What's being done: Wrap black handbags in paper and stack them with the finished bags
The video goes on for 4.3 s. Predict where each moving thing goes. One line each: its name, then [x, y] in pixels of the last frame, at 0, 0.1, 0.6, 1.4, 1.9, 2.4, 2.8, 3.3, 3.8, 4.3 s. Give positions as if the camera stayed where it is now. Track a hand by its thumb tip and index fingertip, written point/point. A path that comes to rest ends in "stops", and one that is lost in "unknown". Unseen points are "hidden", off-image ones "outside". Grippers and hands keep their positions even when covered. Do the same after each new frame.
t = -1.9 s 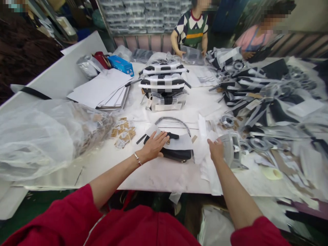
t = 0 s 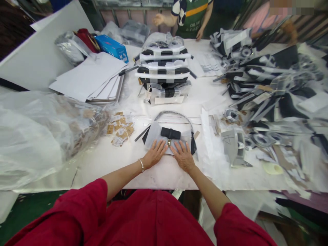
black handbag: [170, 140] [169, 141] [167, 143] [161, 140] [161, 124] [160, 132] [159, 134] [141, 110] [151, 114] [160, 137]
translucent wrapping sheet: [169, 141] [169, 142] [167, 144] [161, 138] [155, 118] [155, 126] [155, 128] [158, 117] [160, 106] [160, 135]
narrow translucent strip: hidden hidden hidden hidden hidden [184, 146] [204, 152] [154, 170] hidden hidden
left hand: [160, 154]/[167, 147] [162, 154]/[167, 147] [164, 154]/[169, 148] [157, 144]/[164, 141] [148, 131]/[153, 123] [147, 135]/[154, 130] [145, 136]/[154, 130] [137, 122]/[133, 117] [140, 128]/[138, 122] [153, 142]/[161, 139]
right hand: [174, 156]/[170, 148] [175, 157]/[170, 148] [175, 153]/[169, 154] [168, 143]/[167, 146] [181, 152]/[184, 147] [185, 142]/[189, 132] [205, 145]/[205, 139] [168, 202]/[153, 188] [165, 137]/[160, 131] [175, 168]/[170, 162]

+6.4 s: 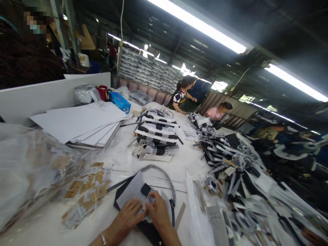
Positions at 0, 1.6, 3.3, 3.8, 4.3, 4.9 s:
black handbag: [145, 204] [152, 214] [148, 220] [151, 219] [151, 220] [151, 216]
translucent wrapping sheet: [140, 198] [149, 205] [146, 215] [150, 216] [152, 216] [153, 217]
narrow translucent strip: [149, 199] [154, 202] [153, 207] [154, 209] [154, 209] [155, 212]
left hand: [140, 213]/[148, 210] [142, 221]/[152, 215] [135, 229]/[151, 227] [140, 236]/[151, 230] [140, 238]/[151, 230] [139, 238]/[151, 231]
right hand: [150, 205]/[149, 196] outside unknown

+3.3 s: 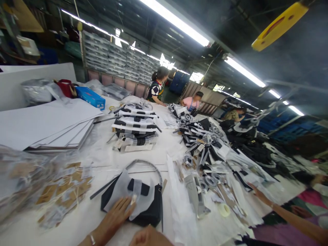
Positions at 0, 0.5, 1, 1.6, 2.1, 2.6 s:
translucent wrapping sheet: [131, 197] [135, 196] [136, 197] [137, 197] [137, 199] [136, 200]
narrow translucent strip: [137, 189] [138, 190] [138, 191] [138, 193] [136, 196] [137, 195]
left hand: [121, 210]/[136, 204] [126, 214]/[136, 206] [127, 216]/[136, 207] [126, 216]/[136, 207] [124, 218]/[134, 204] [124, 213]/[135, 203]

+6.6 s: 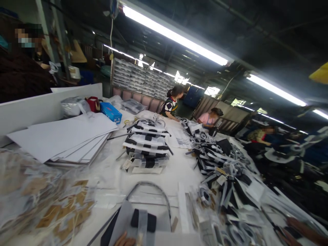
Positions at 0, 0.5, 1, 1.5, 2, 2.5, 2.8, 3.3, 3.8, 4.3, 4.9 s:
black handbag: hidden [135, 240] [140, 236] [141, 237] [141, 237] [140, 237] [140, 237] [140, 239] [138, 242] [139, 239] [138, 237]
translucent wrapping sheet: hidden [138, 238] [139, 221] [142, 232] [142, 237] [140, 233] [140, 233] [139, 237] [137, 239] [138, 236] [138, 236]
narrow translucent strip: hidden [139, 226] [138, 218] [143, 219] [143, 220] [146, 222] [146, 225] [147, 228] [143, 228] stops
white rectangular paper: hidden outside outside [143, 245] outside [141, 245] outside outside outside outside outside

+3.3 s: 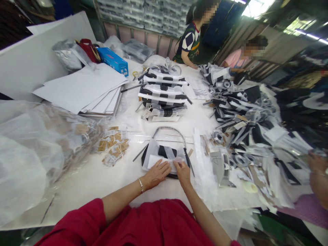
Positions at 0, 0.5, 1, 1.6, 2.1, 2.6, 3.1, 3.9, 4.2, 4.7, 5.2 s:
black handbag: [166, 159] [164, 160] [164, 159] [163, 158] [163, 157] [164, 157] [164, 154] [157, 158] [156, 156] [157, 156] [155, 159]
translucent wrapping sheet: [165, 158] [163, 159] [163, 157] [163, 157] [164, 156] [165, 156] [163, 148] [156, 153] [153, 148] [150, 145] [154, 155]
white rectangular paper: [165, 163] [163, 164] [163, 163] [163, 162] [163, 162] [164, 161] [163, 152] [156, 158] [157, 151] [153, 149] [154, 159]
left hand: [166, 176]/[171, 169] [164, 174]/[169, 170] [161, 167]/[168, 163] [157, 164]/[167, 163] [162, 170]/[168, 165] [162, 166]/[169, 163] [164, 162]/[170, 156] [153, 161]/[159, 158] [152, 156]/[159, 154] [155, 153]/[160, 152] [149, 163]/[157, 160]
right hand: [175, 161]/[175, 161] [169, 170]/[167, 165] [171, 177]/[170, 166] [171, 169]/[167, 166] [169, 174]/[168, 165] [172, 169]/[169, 163] [174, 163]/[171, 158] [187, 150]/[187, 152] [178, 174]/[178, 170] [145, 167]/[143, 166] [164, 195]/[162, 196]

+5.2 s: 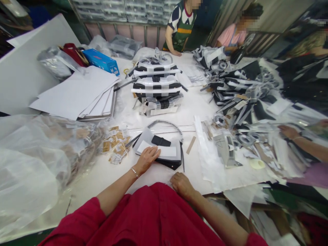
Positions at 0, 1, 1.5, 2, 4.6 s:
left hand: [153, 156]/[160, 151] [164, 167]/[165, 158] [162, 162]/[169, 159] stops
right hand: [172, 182]/[171, 183] [166, 167]/[167, 156] [175, 142]/[173, 141] [170, 131]/[171, 133] unknown

